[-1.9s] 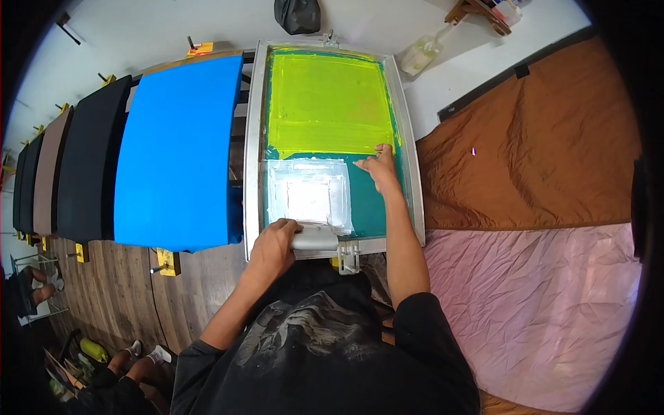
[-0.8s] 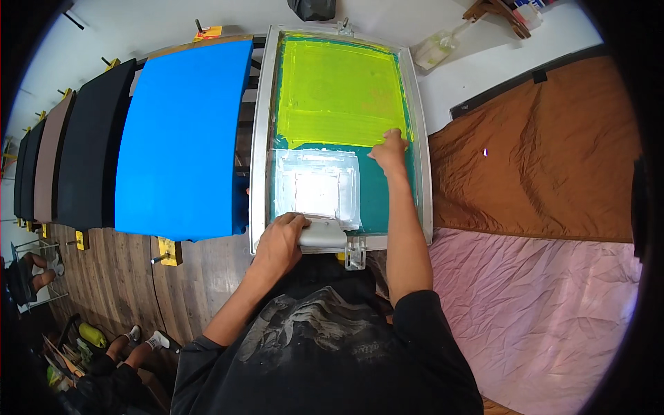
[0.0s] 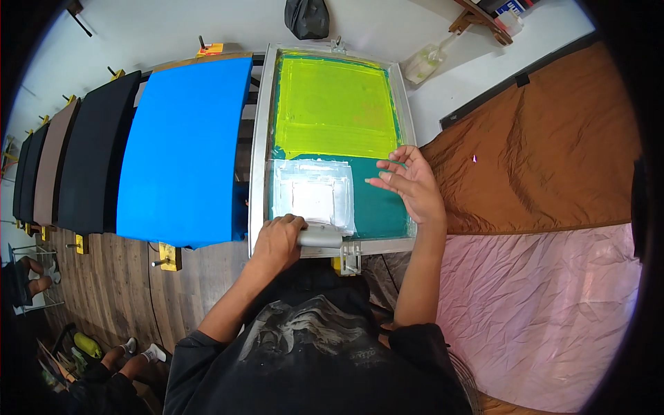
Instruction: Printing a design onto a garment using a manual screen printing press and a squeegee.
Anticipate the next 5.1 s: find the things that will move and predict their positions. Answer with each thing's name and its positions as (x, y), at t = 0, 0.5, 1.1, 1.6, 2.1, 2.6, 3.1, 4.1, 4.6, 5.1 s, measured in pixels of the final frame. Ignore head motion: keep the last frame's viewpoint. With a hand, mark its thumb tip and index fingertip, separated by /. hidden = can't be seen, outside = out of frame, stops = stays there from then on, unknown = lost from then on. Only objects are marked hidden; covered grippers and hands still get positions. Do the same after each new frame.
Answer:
left hand: (293, 240)/(300, 227) (296, 260)/(304, 233) (307, 311)/(312, 305) (296, 302)/(298, 295) (294, 294)/(295, 287) (298, 297)/(298, 287) (301, 304)/(307, 296) (301, 308)/(308, 294) (291, 300)/(300, 288) (301, 272)/(307, 239)
right hand: (384, 175)/(393, 154) (356, 244)/(359, 215) (376, 309)/(374, 296) (343, 296)/(344, 289) (315, 293)/(322, 273) (319, 297)/(327, 274) (319, 301)/(333, 276) (317, 307)/(327, 281) (342, 292)/(357, 272) (328, 256)/(322, 237)

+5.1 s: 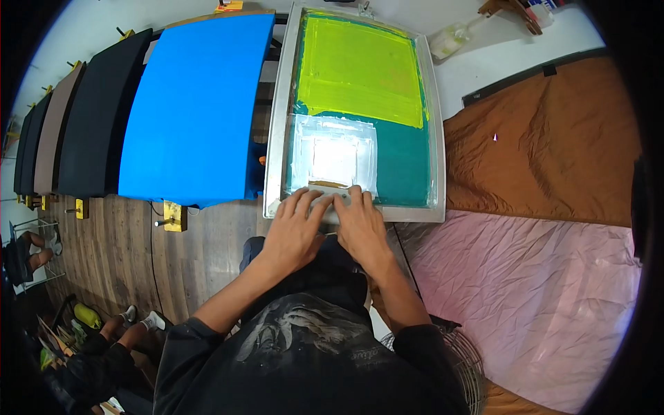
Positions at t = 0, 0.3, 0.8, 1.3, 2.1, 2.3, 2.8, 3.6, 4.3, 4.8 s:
aluminum-handled squeegee: (328, 201) (335, 198) (339, 148) (334, 200) (339, 175) (335, 157) (337, 162) (346, 143) (332, 150) (336, 193)
left hand: (319, 235)/(328, 198) (315, 205)/(328, 186) (320, 148)/(326, 146) (314, 211)/(328, 191) (318, 180)/(328, 170) (317, 160)/(327, 148) (317, 167)/(326, 160) (326, 150)/(333, 145) (312, 157)/(322, 150) (317, 198)/(328, 186)
right hand: (347, 219)/(342, 199) (351, 212)/(343, 191) (355, 153)/(348, 143) (353, 210)/(342, 193) (356, 180)/(343, 165) (354, 159)/(343, 144) (352, 167)/(343, 158) (359, 150)/(355, 143) (348, 158)/(342, 151) (353, 198)/(345, 186)

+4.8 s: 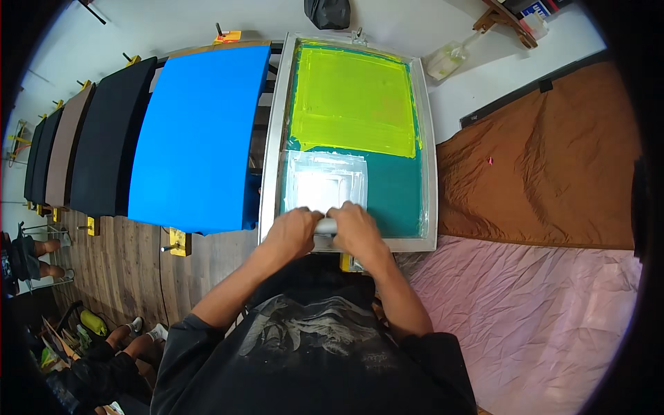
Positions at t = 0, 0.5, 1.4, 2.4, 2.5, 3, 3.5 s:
aluminum-handled squeegee: (325, 226) (326, 226) (338, 191) (329, 223) (329, 228) (329, 203) (332, 176)
left hand: (307, 231)/(318, 219) (306, 230)/(321, 214) (317, 197)/(323, 190) (307, 226)/(320, 215) (307, 231)/(319, 221) (310, 206)/(317, 200) (314, 182)/(321, 175)
right hand: (341, 230)/(334, 219) (341, 232)/(334, 217) (353, 200)/(345, 185) (344, 228)/(335, 214) (343, 233)/(336, 222) (342, 210)/(337, 198) (345, 183)/(340, 175)

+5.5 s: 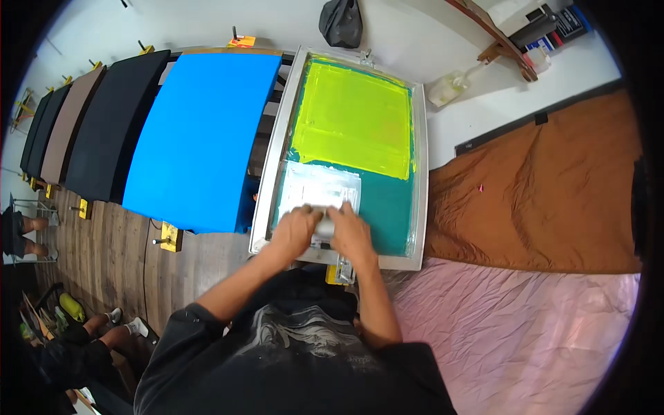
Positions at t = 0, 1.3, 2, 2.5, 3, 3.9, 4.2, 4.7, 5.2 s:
aluminum-handled squeegee: (324, 224) (329, 180) (321, 218) (321, 239) (328, 235) (327, 231) (326, 227) (325, 225) (332, 232)
left hand: (307, 225)/(316, 218) (312, 183)/(313, 181) (300, 217)/(314, 210) (302, 243)/(313, 233) (303, 235)/(313, 225) (303, 230)/(313, 222) (300, 227)/(311, 218) (300, 225)/(308, 216) (306, 229)/(311, 221)
right hand: (337, 231)/(331, 214) (341, 191)/(339, 183) (333, 225)/(330, 217) (334, 253)/(331, 227) (353, 273)/(339, 281) (351, 270)/(344, 282) (351, 269)/(344, 282) (353, 268)/(344, 280) (354, 270)/(349, 280)

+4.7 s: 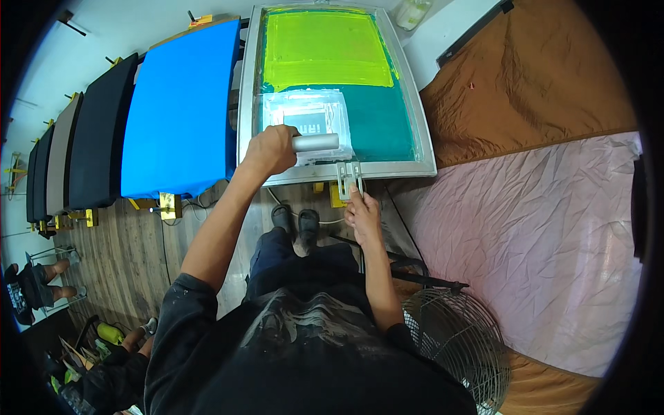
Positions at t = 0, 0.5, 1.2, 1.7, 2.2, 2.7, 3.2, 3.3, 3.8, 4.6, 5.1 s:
aluminum-handled squeegee: (312, 144) (320, 148) (321, 154) (313, 157) (315, 157) (318, 159) (320, 159) (319, 159) (313, 162) (313, 165) (310, 154)
left hand: (285, 150)/(293, 141) (292, 151)/(296, 144) (293, 161)/(302, 150) (288, 165)/(298, 150) (289, 166)/(299, 152) (291, 168)/(300, 153) (293, 167)/(301, 153) (292, 167)/(301, 154) (291, 168)/(300, 155) (294, 174)/(306, 159) (293, 159)/(303, 149)
right hand: (354, 185)/(349, 201) (356, 186)/(354, 199) (359, 190)/(355, 205) (385, 189)/(391, 156) (384, 178)/(381, 123) (350, 142)/(357, 116) (312, 137)/(338, 128) (313, 134)/(334, 126) (327, 172)/(322, 151) (333, 166)/(319, 151) (326, 157)/(318, 146)

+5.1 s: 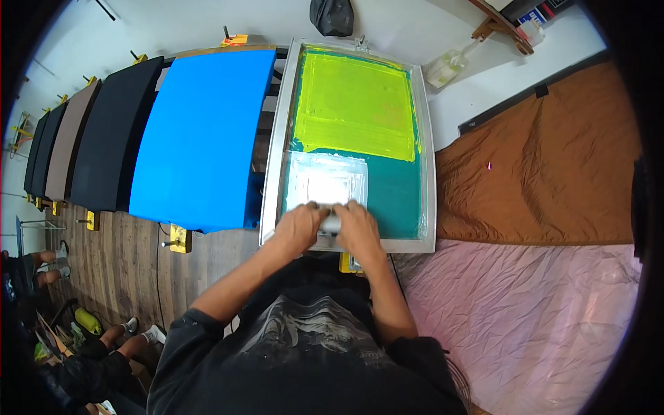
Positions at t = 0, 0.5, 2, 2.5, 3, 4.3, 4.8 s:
aluminum-handled squeegee: (330, 221) (324, 189) (335, 222) (328, 217) (335, 178) (331, 188) (332, 177)
left hand: (313, 223)/(324, 214) (307, 192)/(319, 182) (316, 226)/(325, 218) (308, 221)/(321, 208) (316, 183)/(321, 176) (313, 191)/(322, 183) (313, 184)/(320, 176)
right hand: (344, 225)/(338, 213) (339, 194)/(333, 181) (350, 230)/(344, 221) (345, 222)/(337, 209) (347, 185)/(343, 176) (343, 194)/(339, 183) (346, 187)/(339, 177)

